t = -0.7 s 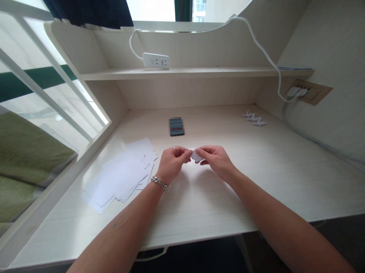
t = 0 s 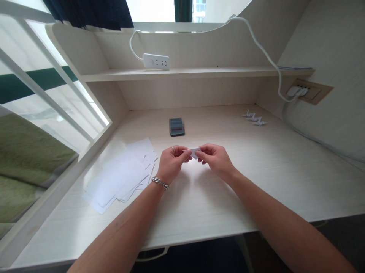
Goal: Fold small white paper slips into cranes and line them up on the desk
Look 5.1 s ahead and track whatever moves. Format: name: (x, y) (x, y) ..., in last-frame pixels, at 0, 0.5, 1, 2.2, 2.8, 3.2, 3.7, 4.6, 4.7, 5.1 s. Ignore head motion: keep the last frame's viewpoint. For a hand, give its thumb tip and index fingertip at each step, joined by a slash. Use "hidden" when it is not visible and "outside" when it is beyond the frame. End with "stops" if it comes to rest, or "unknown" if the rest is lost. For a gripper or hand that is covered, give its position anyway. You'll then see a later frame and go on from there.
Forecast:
left hand: (193, 151)/(189, 152) (192, 149)/(190, 152) (196, 156)/(191, 149) (196, 153)/(193, 152) (194, 153)/(192, 152) (192, 151)/(192, 151) (194, 154)/(193, 153) (195, 153)/(194, 150) (195, 154)/(194, 150) (196, 154)/(197, 148)

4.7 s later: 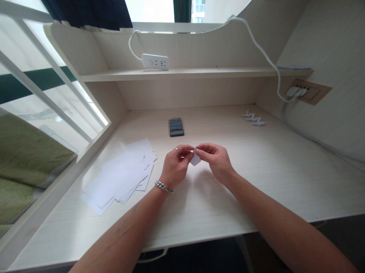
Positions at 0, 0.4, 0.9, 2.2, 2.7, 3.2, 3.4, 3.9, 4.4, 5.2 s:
left hand: (195, 154)/(194, 150) (195, 155)/(196, 148) (196, 156)/(195, 145) (200, 158)/(198, 162) (194, 152)/(192, 155) (192, 150)/(189, 153) (193, 151)/(190, 153) (191, 149)/(188, 156) (191, 149)/(188, 156) (194, 151)/(192, 157)
right hand: (196, 150)/(197, 149) (196, 151)/(198, 148) (196, 150)/(200, 150) (197, 150)/(203, 147) (190, 160)/(194, 163) (189, 157)/(193, 163) (189, 156)/(193, 165) (188, 161)/(194, 168) (189, 159)/(193, 165) (192, 155)/(194, 162)

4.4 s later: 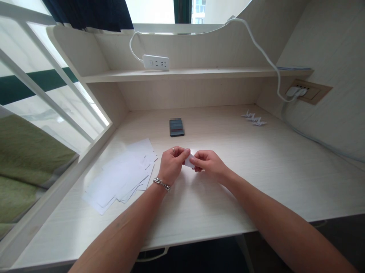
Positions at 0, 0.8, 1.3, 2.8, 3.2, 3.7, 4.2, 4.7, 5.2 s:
small folded white paper: (189, 161) (191, 157) (192, 154) (189, 158) (188, 154) (189, 151) (188, 153) (195, 155) (193, 157)
left hand: (191, 149)/(188, 156) (194, 150)/(192, 157) (194, 151)/(192, 150) (189, 147)/(188, 150) (187, 145)/(186, 146) (195, 153)/(190, 150) (193, 153)/(186, 148) (197, 157)/(191, 151) (197, 152)/(194, 156)
right hand: (189, 159)/(193, 165) (192, 155)/(194, 162) (196, 152)/(195, 149) (196, 163)/(188, 161) (190, 159)/(196, 158) (191, 156)/(200, 156) (190, 158)/(195, 153) (196, 150)/(196, 157) (193, 151)/(195, 158)

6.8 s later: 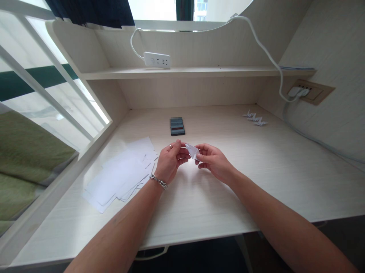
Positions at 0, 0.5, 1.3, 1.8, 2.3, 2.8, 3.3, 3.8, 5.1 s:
small folded white paper: (192, 151) (196, 152) (196, 151) (198, 151) (199, 150) (195, 152) (195, 153) (194, 153) (199, 154)
left hand: (184, 141)/(187, 147) (193, 149)/(191, 146) (197, 153)/(190, 150) (199, 155)/(191, 151) (199, 158)/(192, 163) (193, 149)/(191, 155) (195, 150)/(192, 157) (196, 149)/(194, 156) (203, 160)/(199, 164)
right hand: (195, 155)/(195, 151) (198, 153)/(195, 151) (191, 155)/(189, 156) (196, 149)/(194, 154) (197, 147)/(198, 148) (194, 150)/(193, 154) (194, 151)/(199, 160) (196, 149)/(199, 158) (198, 146)/(199, 153)

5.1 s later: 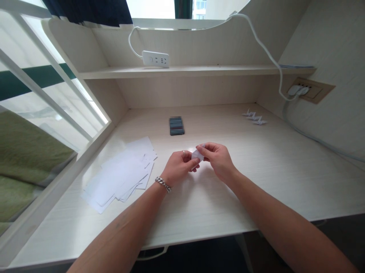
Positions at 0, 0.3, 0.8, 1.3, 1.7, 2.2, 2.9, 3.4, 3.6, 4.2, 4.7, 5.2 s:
small folded white paper: (198, 154) (198, 152) (200, 153) (189, 150) (193, 154) (193, 152) (194, 154) (195, 157) stops
left hand: (201, 160)/(198, 164) (200, 158)/(196, 166) (200, 160)/(196, 165) (191, 149)/(188, 150) (195, 154)/(192, 149) (194, 153)/(192, 148) (195, 154)/(192, 151) (196, 155)/(193, 154) (197, 157)/(193, 155) (194, 158)/(194, 156) (194, 157)/(194, 154) (195, 153)/(193, 152)
right hand: (197, 146)/(198, 152) (199, 143)/(199, 147) (203, 141)/(199, 145) (198, 147)/(198, 149) (195, 152)/(193, 149) (195, 151)/(193, 147) (194, 153)/(194, 150) (195, 155)/(194, 154) (195, 157)/(194, 154) (196, 155)/(194, 154) stops

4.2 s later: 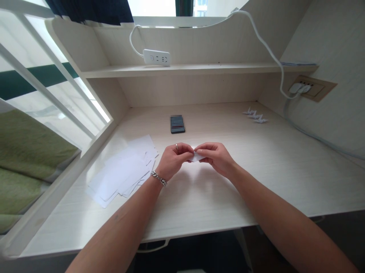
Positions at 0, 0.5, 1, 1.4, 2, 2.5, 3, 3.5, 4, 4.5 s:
small folded white paper: (196, 156) (195, 155) (194, 155) (195, 154) (196, 156) (194, 155) (194, 155) (195, 157) (192, 148) (195, 148)
left hand: (195, 155)/(194, 153) (194, 154)/(195, 151) (196, 150)/(194, 150) (195, 151)/(192, 148) (196, 153)/(193, 149) (195, 154)/(189, 148) (194, 153)/(188, 149) (191, 150)/(191, 144) (193, 146)/(189, 149) (194, 148)/(190, 148)
right hand: (196, 152)/(195, 151) (196, 152)/(195, 151) (194, 151)/(194, 150) (196, 151)/(198, 148) (195, 152)/(196, 149) (195, 152)/(198, 149) (197, 153)/(196, 148) (193, 153)/(197, 160) (195, 147)/(195, 151) (197, 147)/(197, 144)

